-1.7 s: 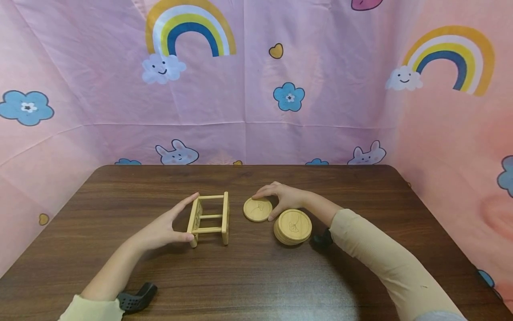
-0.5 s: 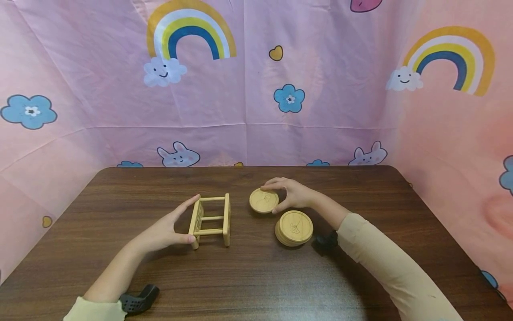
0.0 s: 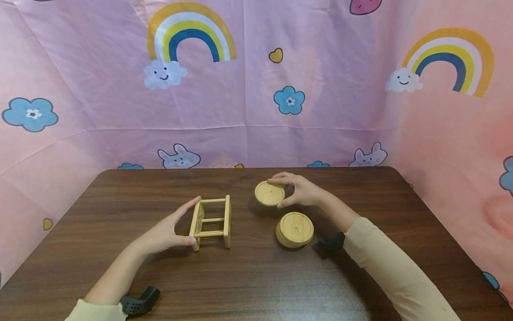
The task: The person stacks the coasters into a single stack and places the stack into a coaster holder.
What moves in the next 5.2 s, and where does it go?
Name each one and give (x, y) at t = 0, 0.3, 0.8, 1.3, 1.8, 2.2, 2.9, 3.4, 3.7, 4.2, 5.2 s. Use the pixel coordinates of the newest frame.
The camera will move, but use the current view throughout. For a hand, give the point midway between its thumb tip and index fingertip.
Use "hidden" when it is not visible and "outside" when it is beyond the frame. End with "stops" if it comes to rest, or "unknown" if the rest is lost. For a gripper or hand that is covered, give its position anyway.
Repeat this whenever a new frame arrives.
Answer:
round wooden coaster: (269, 193) (272, 191) (279, 194) (285, 201) (292, 210) (296, 215) (299, 223) stops
right hand: (264, 194) (266, 192) (275, 196) (280, 203) (287, 212) (292, 217) (294, 226) (294, 227) (293, 227) (293, 226) (304, 212)

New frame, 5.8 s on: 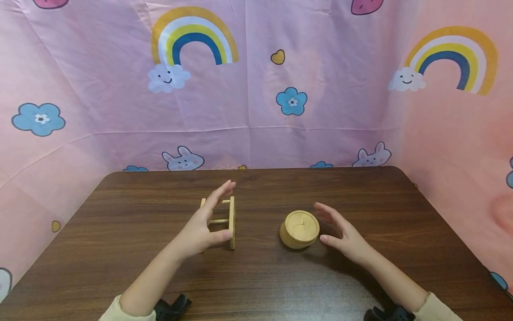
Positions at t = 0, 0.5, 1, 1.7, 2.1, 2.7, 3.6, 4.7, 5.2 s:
left hand: (226, 205) (252, 214) (272, 223) (284, 223) (285, 221) (289, 223) stops
right hand: (309, 219) (307, 228) (305, 232) (302, 233) (299, 234) (296, 235) stops

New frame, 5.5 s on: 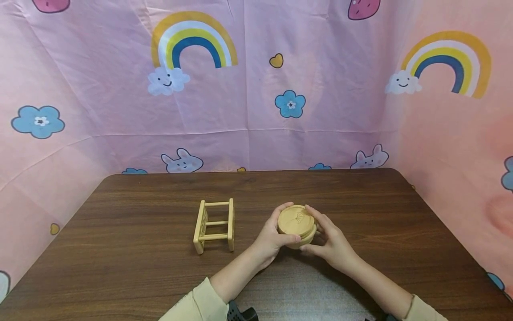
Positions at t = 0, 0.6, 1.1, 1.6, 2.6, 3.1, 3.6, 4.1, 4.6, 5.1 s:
round wooden coaster: (296, 221) (290, 214) (289, 211) (289, 214) (283, 227) (282, 228) (280, 225) (278, 224) (277, 225) (275, 228)
stack of round wooden coasters: (297, 226) (296, 220) (296, 218) (297, 219) (294, 231) (294, 232) (292, 227) (290, 227) stops
left hand: (288, 220) (283, 212) (284, 210) (284, 215) (283, 225) (285, 227) (281, 224) (280, 222) (280, 222) (278, 226)
right hand: (295, 228) (295, 221) (290, 218) (290, 220) (283, 231) (281, 232) (282, 227) (280, 227) (283, 227) (280, 230)

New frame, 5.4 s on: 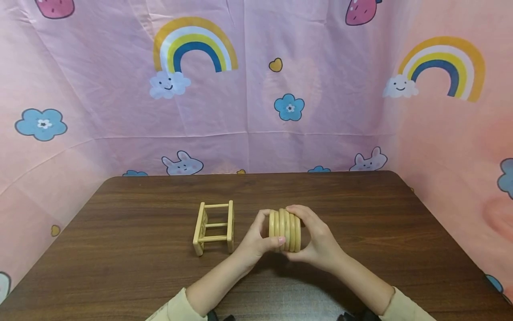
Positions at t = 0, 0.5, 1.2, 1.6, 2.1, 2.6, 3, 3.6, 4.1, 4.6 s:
round wooden coaster: (272, 228) (268, 222) (250, 216) (242, 215) (229, 215) (215, 210) (208, 207) (199, 204) stops
stack of round wooden coasters: (285, 230) (281, 224) (263, 219) (255, 216) (242, 218) (228, 213) (221, 210) (213, 207) stops
left hand: (274, 227) (271, 218) (254, 209) (245, 209) (233, 210) (220, 206) (212, 202) (203, 198) stops
right hand: (277, 230) (274, 223) (257, 219) (247, 218) (236, 220) (222, 214) (214, 211) (203, 210) stops

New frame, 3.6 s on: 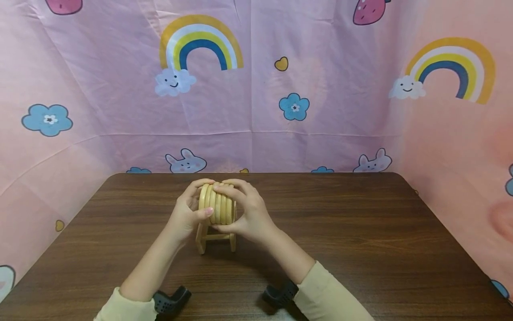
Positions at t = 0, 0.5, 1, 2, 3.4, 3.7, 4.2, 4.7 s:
round wooden coaster: (203, 202) (201, 201) (201, 202) (202, 206) (204, 211) (204, 212) (205, 219) (206, 220)
stack of round wooden coasters: (216, 205) (214, 203) (214, 204) (215, 208) (216, 213) (216, 214) (217, 220) (217, 220)
left hand: (207, 196) (204, 195) (204, 195) (206, 200) (207, 205) stops
right hand: (206, 208) (204, 207) (203, 207) (204, 210) (204, 215) (204, 215) (204, 219) (210, 216)

